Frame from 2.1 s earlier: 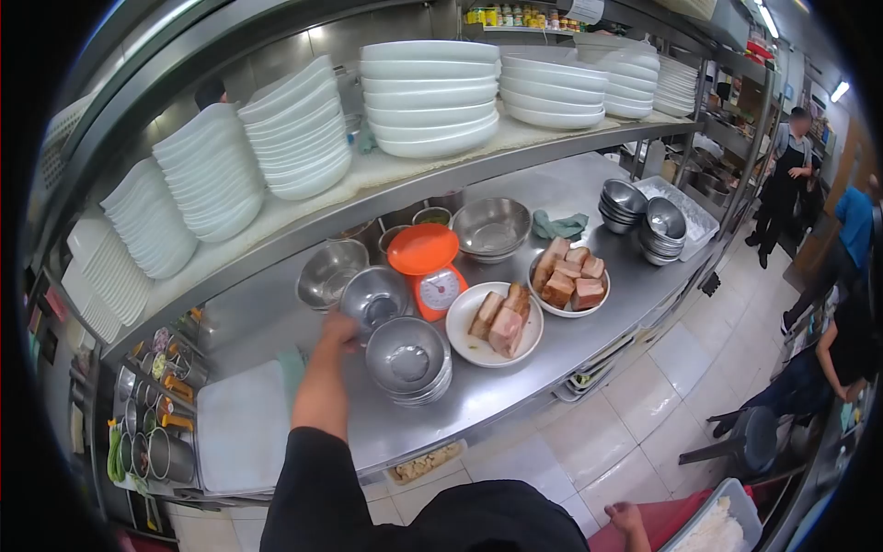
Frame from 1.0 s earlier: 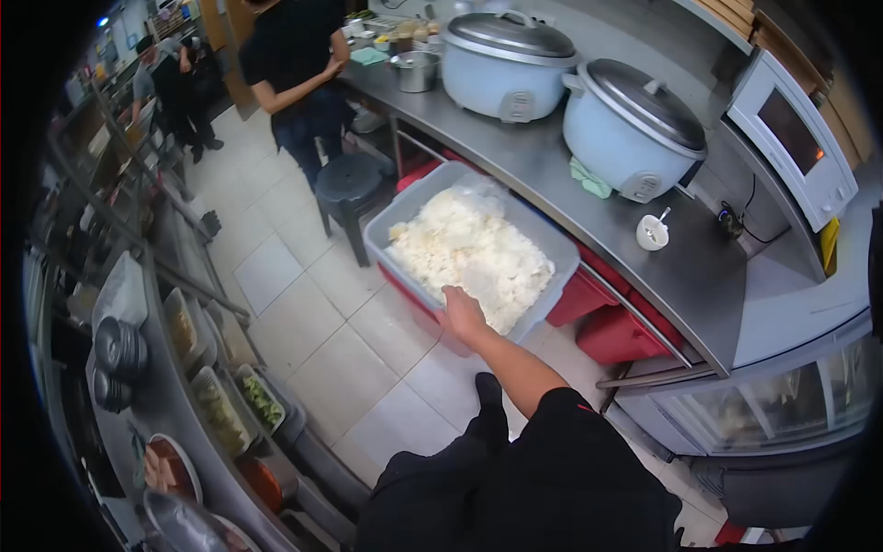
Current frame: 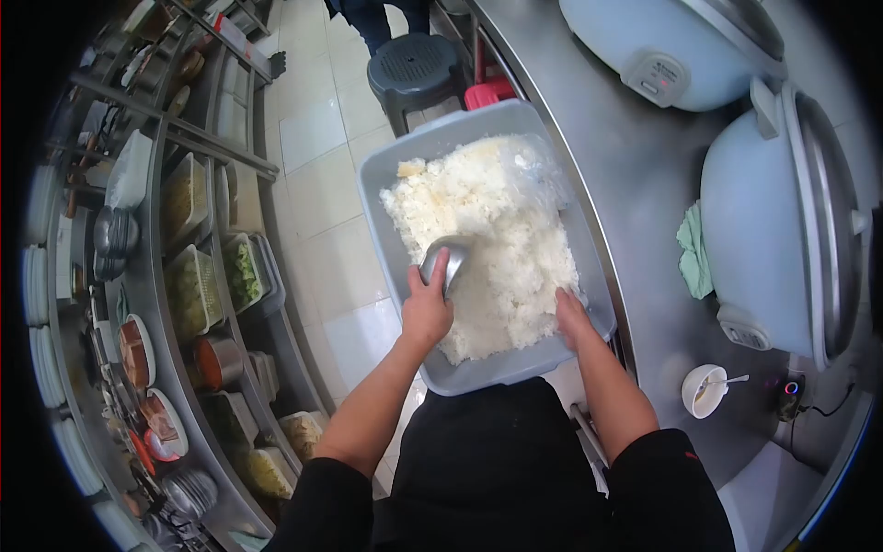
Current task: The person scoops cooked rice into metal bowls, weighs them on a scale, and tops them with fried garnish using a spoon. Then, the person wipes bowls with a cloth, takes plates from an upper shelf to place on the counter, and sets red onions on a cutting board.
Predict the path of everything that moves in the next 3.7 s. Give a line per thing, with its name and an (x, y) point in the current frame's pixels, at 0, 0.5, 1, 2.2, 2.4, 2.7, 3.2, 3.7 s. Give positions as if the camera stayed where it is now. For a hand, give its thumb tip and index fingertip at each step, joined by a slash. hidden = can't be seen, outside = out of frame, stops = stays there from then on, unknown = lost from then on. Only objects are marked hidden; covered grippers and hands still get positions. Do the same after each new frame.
metal bowl for rice: (444, 266) (469, 284) (457, 292) (464, 307) (480, 293) (471, 273) (458, 291) (431, 296)
clear plastic bag: (559, 297) (504, 272) (513, 284) (486, 250) (479, 249) (519, 256) (477, 243) (469, 280)
left hand: (441, 303)/(444, 252) (464, 307)/(452, 256) (451, 317)/(424, 279) (457, 320)/(439, 274) (463, 317)/(445, 276) (457, 306)/(432, 263) (435, 318)/(411, 259) (413, 324)/(397, 284)
right hand: (558, 290)/(562, 290) (509, 272)/(506, 265) (513, 282)/(511, 276) (477, 281)/(472, 261) (476, 269)/(466, 254) (504, 272)/(501, 249) (481, 256)/(464, 237) (458, 309)/(444, 269)

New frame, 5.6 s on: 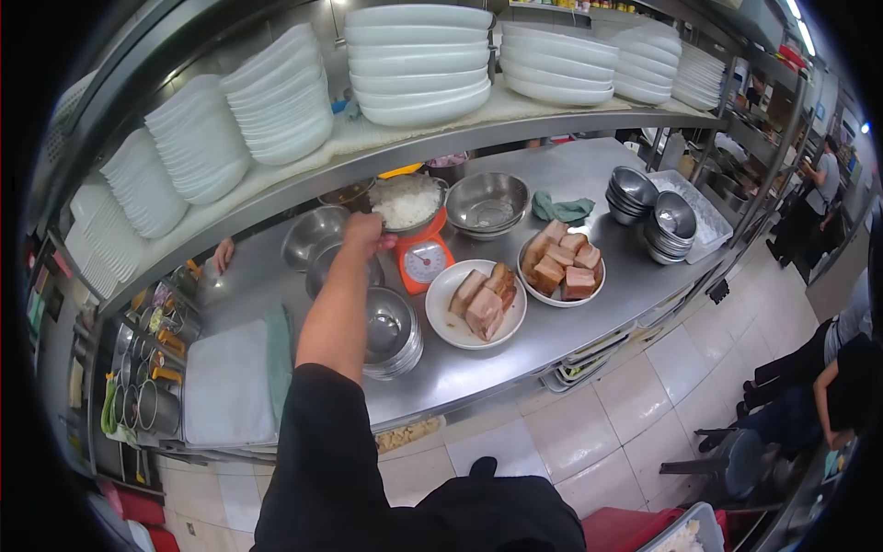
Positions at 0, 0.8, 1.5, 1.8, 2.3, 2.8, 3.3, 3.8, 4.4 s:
metal bowl for rice: hidden (410, 209) (411, 209) (412, 207) (617, 326) outside outside stops

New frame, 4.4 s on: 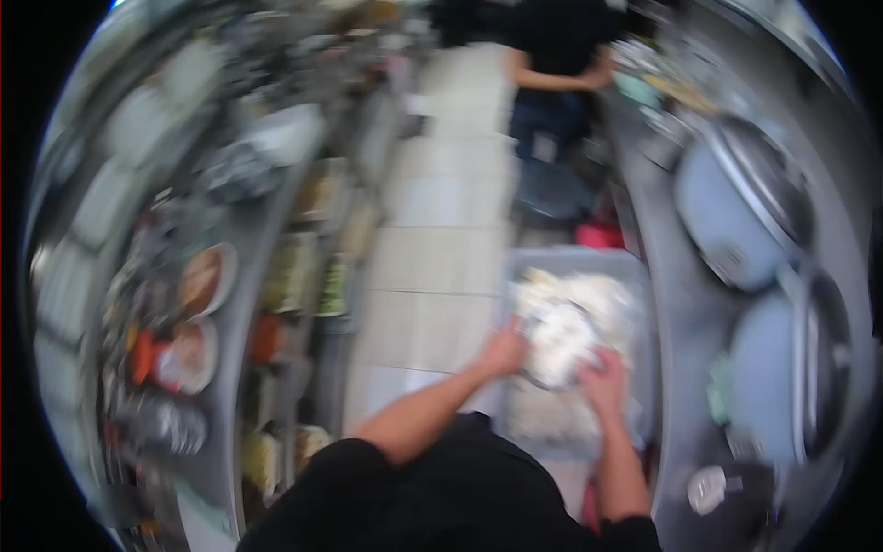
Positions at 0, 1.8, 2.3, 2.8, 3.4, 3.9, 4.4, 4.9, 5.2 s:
metal bowl for rice: (557, 344) hidden (133, 353) (134, 352) (237, 183) (340, 84) (341, 20) (333, 13) (327, 16)

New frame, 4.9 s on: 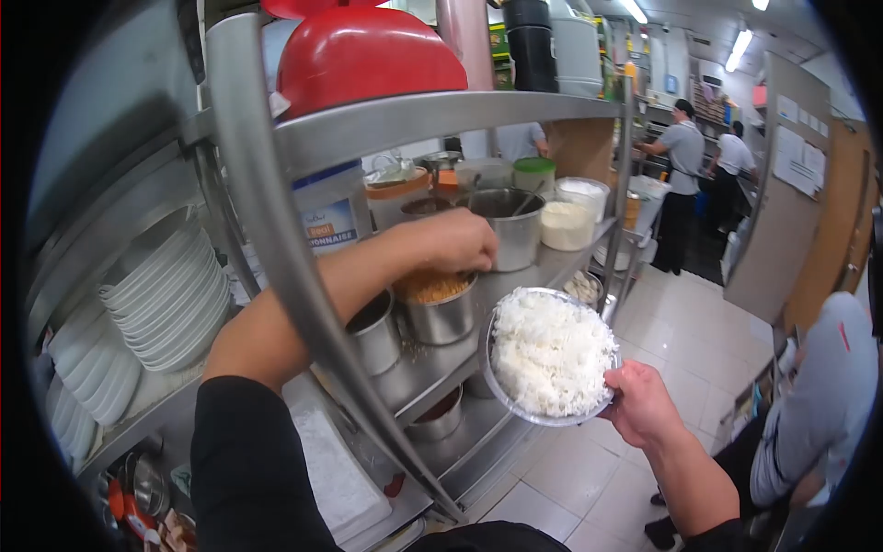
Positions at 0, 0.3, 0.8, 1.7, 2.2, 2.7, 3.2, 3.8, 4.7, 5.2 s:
metal bowl for rice: (550, 355) (532, 345) (529, 348) (531, 343) (530, 342) (531, 340) (531, 342) (531, 340) (532, 341) (557, 352)
metal spoon: hidden (464, 259) (432, 265) (424, 261) (420, 255) (403, 285) (472, 266) (418, 289) (448, 256) (388, 296)
left hand: (486, 263)/(484, 261) (482, 242)/(478, 240) (430, 262)/(429, 258) (394, 259)/(403, 249) (387, 255)/(395, 248) (393, 279)/(396, 279) (448, 261)/(449, 256) (412, 285)/(406, 282) (428, 255)/(427, 251) (290, 314)/(295, 279)
right hand: (605, 376)/(591, 370) (591, 348)/(575, 345) (591, 348)/(571, 345) (590, 347)/(572, 344) (590, 344)/(574, 344) (591, 345)/(576, 346) (591, 342)/(575, 345) (591, 340)/(577, 345) (589, 341)/(577, 346) (614, 356)/(591, 349)

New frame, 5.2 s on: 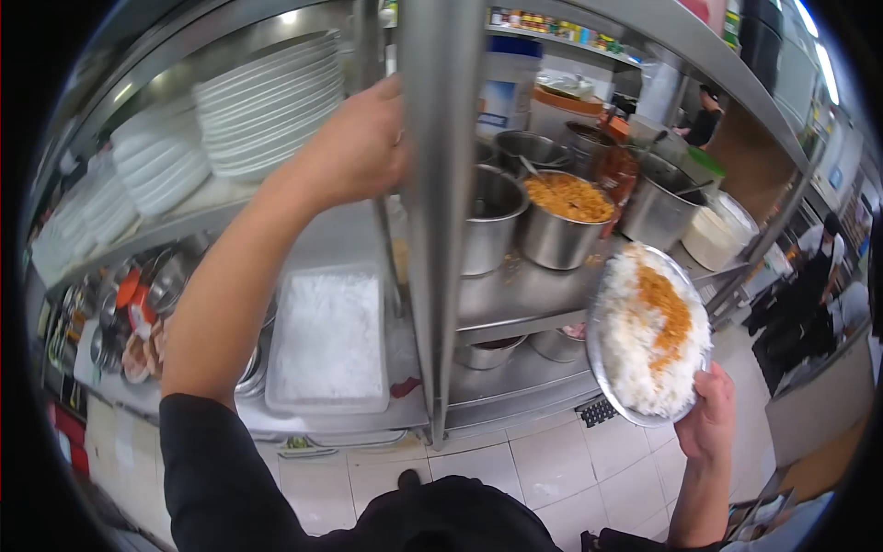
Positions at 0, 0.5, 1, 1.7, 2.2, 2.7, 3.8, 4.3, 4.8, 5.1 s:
metal bowl for rice: (651, 334) (403, 449) (176, 438) (208, 439) (200, 447) (162, 473) (61, 346) (80, 309) (87, 300) (87, 301)
left hand: (418, 138)/(441, 108) (166, 425)/(163, 407) (184, 438)/(198, 440) (197, 459)/(207, 454) (191, 475)/(199, 470) (163, 502)/(170, 497) (68, 368)/(72, 366) (87, 319)/(91, 318) (93, 306)/(97, 308) (93, 308)/(97, 309)
right hand: (698, 375)/(681, 354) (461, 500)/(451, 469) (244, 448)/(242, 446) (397, 389)/(401, 380) (477, 403)/(477, 395) (513, 352)/(519, 362) (257, 438)/(268, 441) (184, 463)/(194, 466) (105, 417)/(112, 419) (91, 377)/(94, 368)

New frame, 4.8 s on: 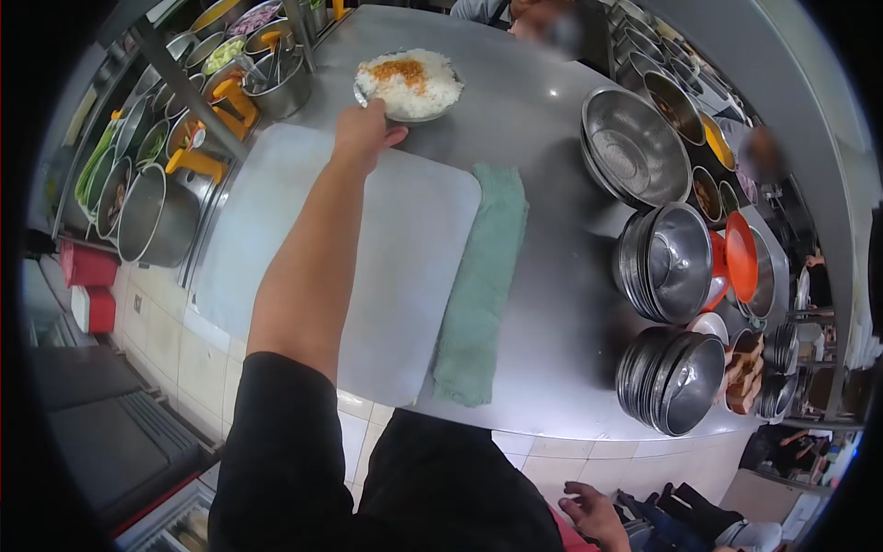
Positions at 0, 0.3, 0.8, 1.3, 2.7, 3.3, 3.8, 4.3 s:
metal bowl for rice: (408, 86) (400, 87) (668, 192) (810, 340) (789, 299) stops
empty metal bowl: (789, 347) (789, 347) (789, 347) (789, 347) (789, 347) (790, 347) (789, 342) (792, 309)
left hand: (382, 103)/(387, 111) (370, 107)/(379, 113) (606, 152)/(600, 166) (806, 338)/(802, 337) (751, 315)/(747, 309) (795, 368)/(796, 354) (805, 335)/(802, 326) (812, 313)/(808, 304)
right hand: (565, 502)/(571, 489) (527, 443)/(539, 409) (590, 492)/(602, 472) (708, 444)/(715, 438) (742, 411)/(749, 410) (757, 406)/(763, 393) (755, 400)/(758, 391) (753, 320)/(761, 296)

